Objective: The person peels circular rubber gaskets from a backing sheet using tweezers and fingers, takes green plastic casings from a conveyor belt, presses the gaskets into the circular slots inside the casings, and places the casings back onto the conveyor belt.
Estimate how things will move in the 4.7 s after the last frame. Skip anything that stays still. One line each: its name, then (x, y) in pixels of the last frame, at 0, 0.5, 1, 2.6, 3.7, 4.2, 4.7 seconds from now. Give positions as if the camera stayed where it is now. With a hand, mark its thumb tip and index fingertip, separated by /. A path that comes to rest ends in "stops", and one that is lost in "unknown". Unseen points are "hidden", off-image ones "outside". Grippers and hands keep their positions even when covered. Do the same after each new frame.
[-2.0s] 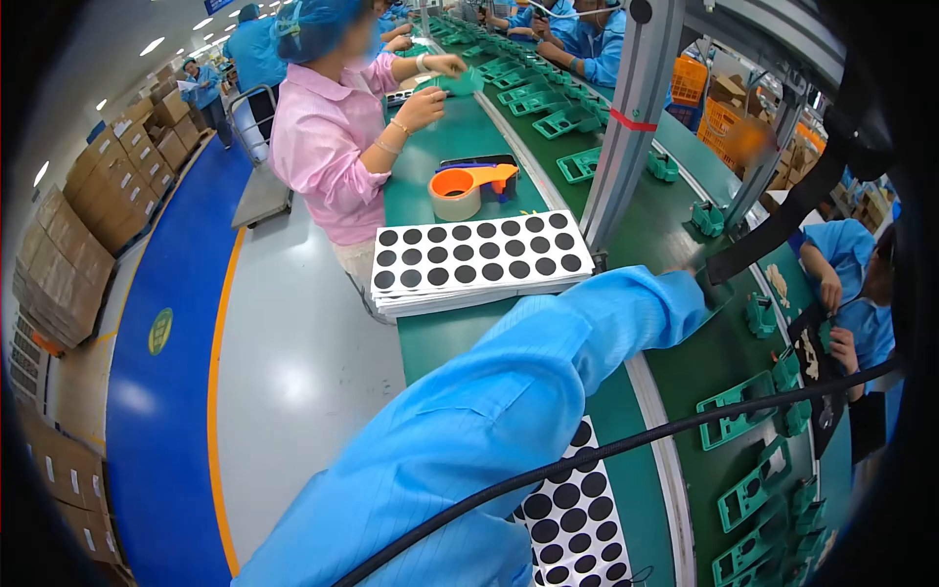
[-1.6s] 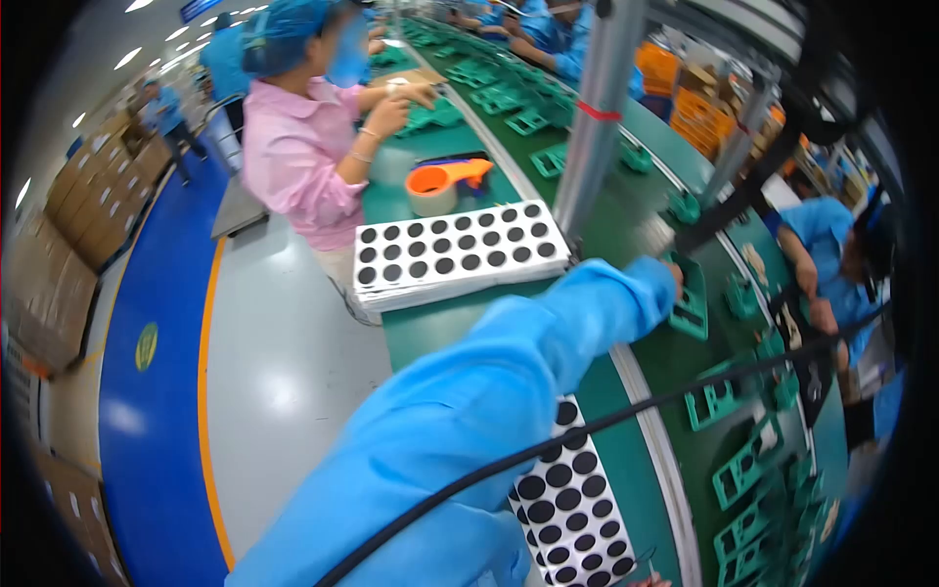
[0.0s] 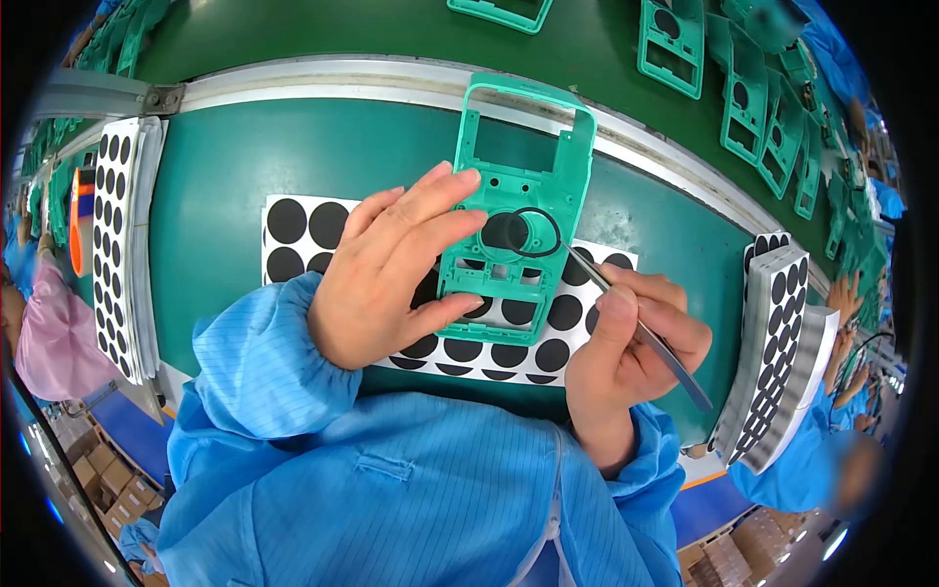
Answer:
metal tweezers: (640, 329) (610, 321) (602, 314) (591, 300) (557, 304) (552, 311) (558, 302)
green plastic casing: (514, 214) (511, 211) (507, 208) hidden (501, 203) (494, 199) (491, 196)
black rubber ring gasket: (534, 232) (504, 236) (495, 228) (490, 223) (485, 224) (480, 224) (477, 221)
left hand: (459, 298)/(477, 218) (455, 297)/(465, 234) (453, 291)/(450, 256) unknown
right hand: (600, 296)/(647, 305) (561, 293)/(610, 294) (552, 285)/(601, 286) (543, 268)/(586, 269) (510, 268)/(544, 263) (509, 277)/(537, 269) (517, 274)/(547, 271)

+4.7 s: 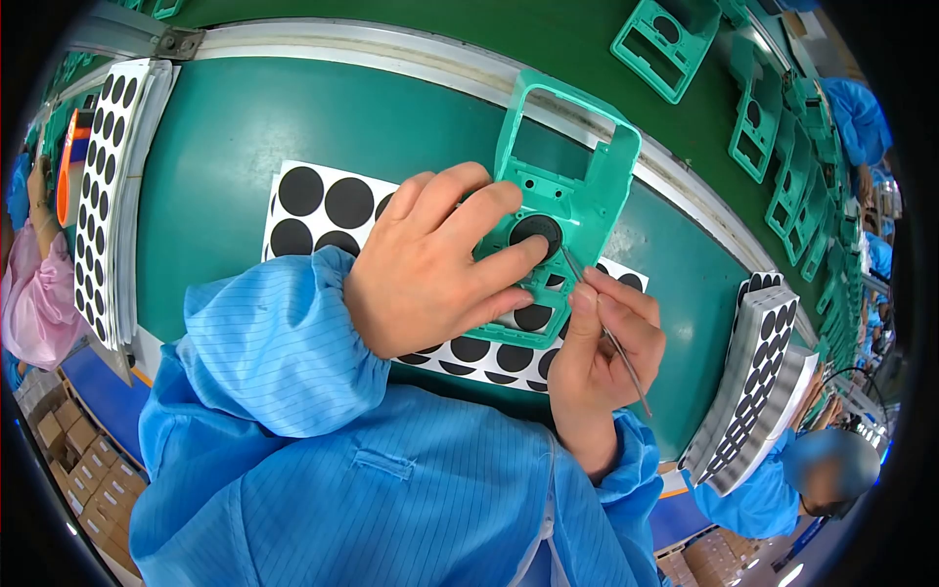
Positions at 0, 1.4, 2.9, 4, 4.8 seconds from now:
metal tweezers: (606, 332) (656, 306) (671, 313) (680, 317) (685, 271)
green plastic casing: (552, 214) (564, 228) (599, 244) (611, 241) (728, 335)
black rubber ring gasket: (536, 238) (565, 244) (601, 262) (613, 262) hidden
left hand: (512, 303)/(540, 245) (481, 290)/(559, 241) (498, 274)/(580, 250) (502, 272)/(583, 243) (539, 373)/(588, 272)
right hand: (568, 298)/(601, 302) (650, 283)/(650, 283) (660, 289)/(666, 289) (673, 293)/(672, 295) (713, 276)/(703, 278)

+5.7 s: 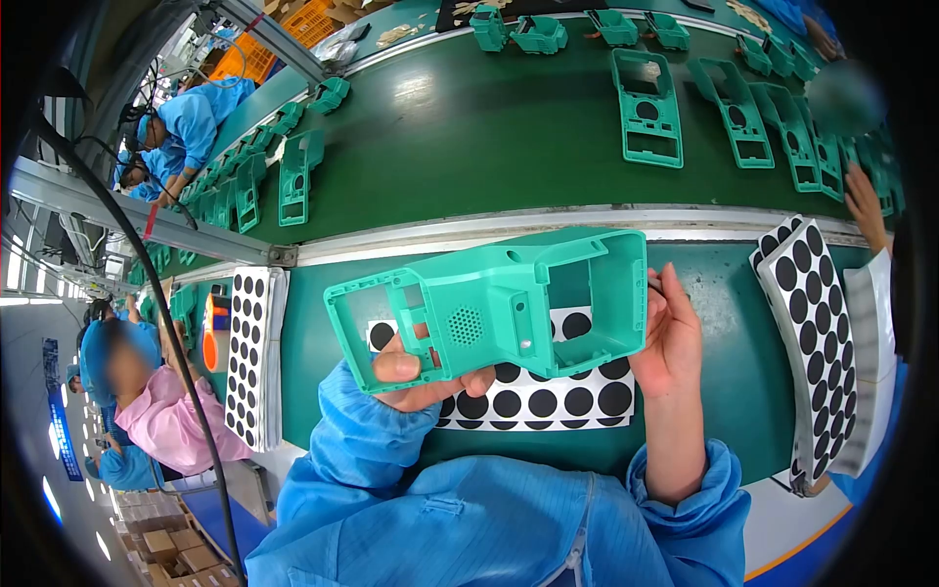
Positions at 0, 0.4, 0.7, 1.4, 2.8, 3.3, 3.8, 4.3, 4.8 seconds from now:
metal tweezers: (654, 291) (656, 293) (656, 286) (661, 273) (676, 334) (674, 343) (673, 377) (719, 330) (693, 317)
green plastic casing: (491, 308) (493, 315) (474, 293) (502, 115) (535, 121) stops
green plastic casing: (298, 178) (298, 178) (298, 178) (298, 178) (298, 178) (298, 178) (298, 178) (298, 178) (333, 159)
black rubber ring gasket: hidden hidden hidden (501, 119) (534, 118) stops
black rubber ring gasket: hidden hidden hidden hidden (610, 361) (610, 361) (610, 365) (619, 354) (627, 343)
left hand: (400, 367)/(476, 300) (403, 373)/(476, 300) (412, 364)/(460, 300) (491, 152)/(488, 133) (597, 399)/(614, 363) (598, 391)/(610, 359) (594, 387)/(609, 355) (572, 406)/(598, 353) (357, 188)/(317, 155)
right hand: (670, 270)/(659, 280) (669, 272)/(655, 283) (675, 269)/(663, 278) (679, 265)/(671, 267) (656, 336)/(670, 326) (650, 348)/(661, 339) (640, 380)/(648, 376) (729, 323)/(732, 325) (696, 308)/(700, 312)

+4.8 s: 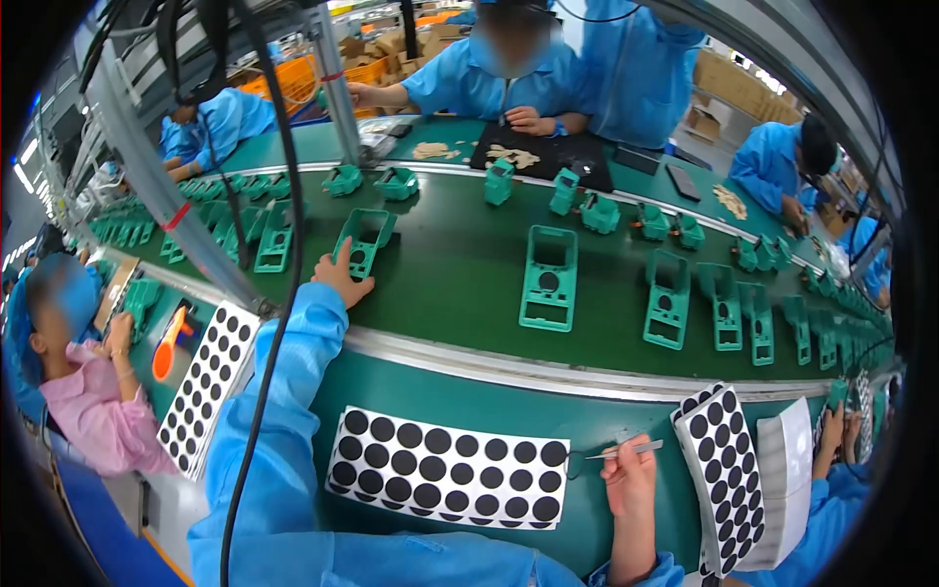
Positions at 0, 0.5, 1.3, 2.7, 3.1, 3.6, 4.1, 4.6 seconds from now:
metal tweezers: (624, 451) (621, 451) (614, 448) (505, 450) (500, 451) (496, 450) stops
green plastic casing: (359, 247) (438, 272) stops
green plastic casing: (274, 238) (274, 238) (325, 248) (425, 408) stops
black rubber ring gasket: (569, 465) hidden hidden (452, 436) (447, 435) stops
left hand: (374, 284)/(350, 238) (377, 244)/(341, 219) (317, 251)/(318, 243) (416, 465)/(424, 413) (413, 468)/(425, 416) unknown
right hand: (627, 445)/(629, 448) (623, 444)/(626, 449) (618, 441)/(618, 445) (494, 444)/(514, 443) (488, 444)/(508, 442) (483, 443)/(504, 440) (481, 440)/(498, 440) (474, 443)/(493, 440)

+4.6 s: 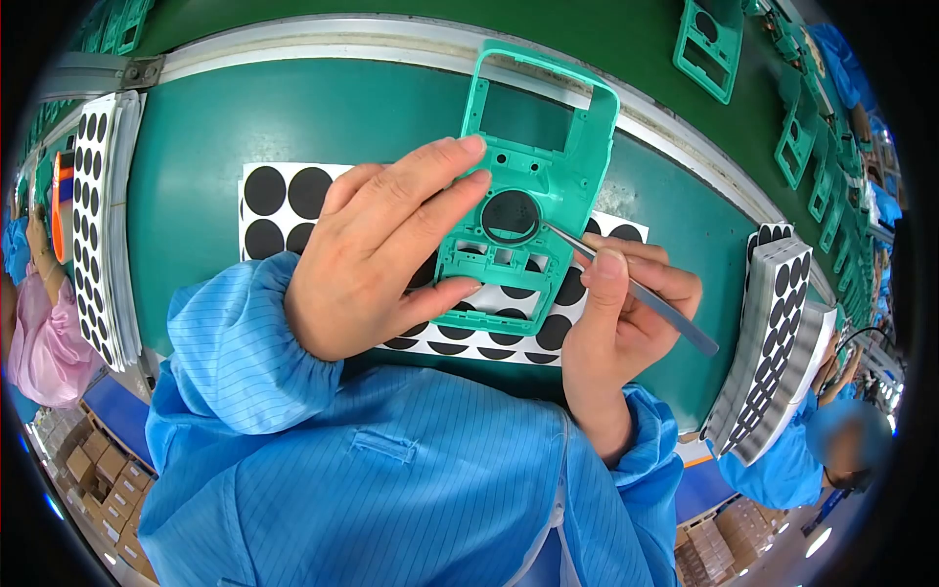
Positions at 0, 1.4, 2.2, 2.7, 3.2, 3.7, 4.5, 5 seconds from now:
metal tweezers: (632, 288) (569, 309) (556, 307) (597, 302) (697, 319) (678, 282) (693, 260) (675, 297)
green plastic casing: (525, 195) (518, 192) (517, 191) (515, 191) (497, 39) outside outside outside
black rubber ring gasket: (511, 217) (502, 214) (500, 212) (503, 213) (511, 43) outside outside outside
left hand: (449, 286)/(481, 182) (456, 285)/(456, 229) (455, 284)/(458, 228) (453, 293)/(490, 213) (374, 133)/(463, 55) outside (513, 384)/(582, 337) (518, 375)/(580, 324)
right hand: (598, 263)/(637, 264) (516, 283)/(555, 277) (497, 279)/(531, 271) (547, 261)/(580, 262) (665, 287)/(692, 291) (670, 263)/(655, 252) (696, 244)/(681, 246) (668, 288)/(673, 280)

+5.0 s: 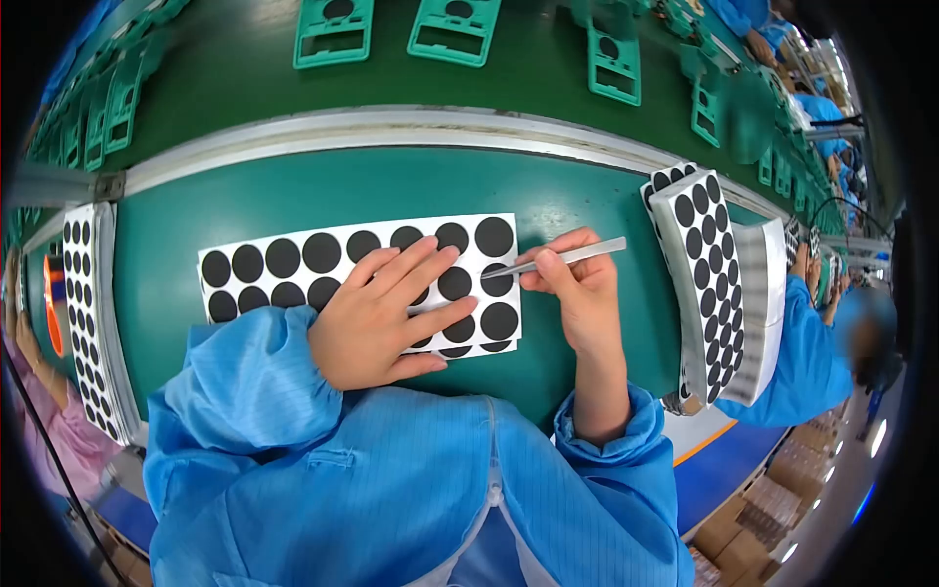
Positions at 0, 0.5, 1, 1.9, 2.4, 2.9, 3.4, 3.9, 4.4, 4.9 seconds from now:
metal tweezers: (555, 258) (582, 234) (576, 231) (576, 215) (535, 283) (530, 301) (649, 317) (550, 245) (535, 240) (520, 231)
green plastic casing: hidden hidden hidden hidden hidden hidden (116, 85) (153, 52) (231, 30) (231, 30)
green plastic casing: hidden hidden hidden hidden hidden hidden (97, 107) (97, 107) (97, 107) (112, 94)
black rubber ring gasket: (494, 236) (494, 236) (494, 236) (494, 236) (489, 238) (486, 238) (526, 253) (414, 227) (409, 225) (400, 223)
left hand: (436, 363)/(470, 304) (445, 356)/(474, 295) (476, 304)/(499, 244) (479, 282)/(504, 234) (475, 260)/(498, 221) (471, 264)/(495, 223) (465, 287)/(486, 221) (164, 84)/(153, 63) (175, 29)/(159, 17) (101, 113)/(108, 96)
right hand: (542, 252)/(550, 246) (570, 223)/(580, 225) (558, 220)/(569, 222) (545, 209)/(560, 216) (505, 273)/(524, 272) (501, 286)/(522, 289) (634, 306)/(660, 304) (541, 232)/(569, 236) (523, 224)/(544, 229) (510, 215)/(534, 220)

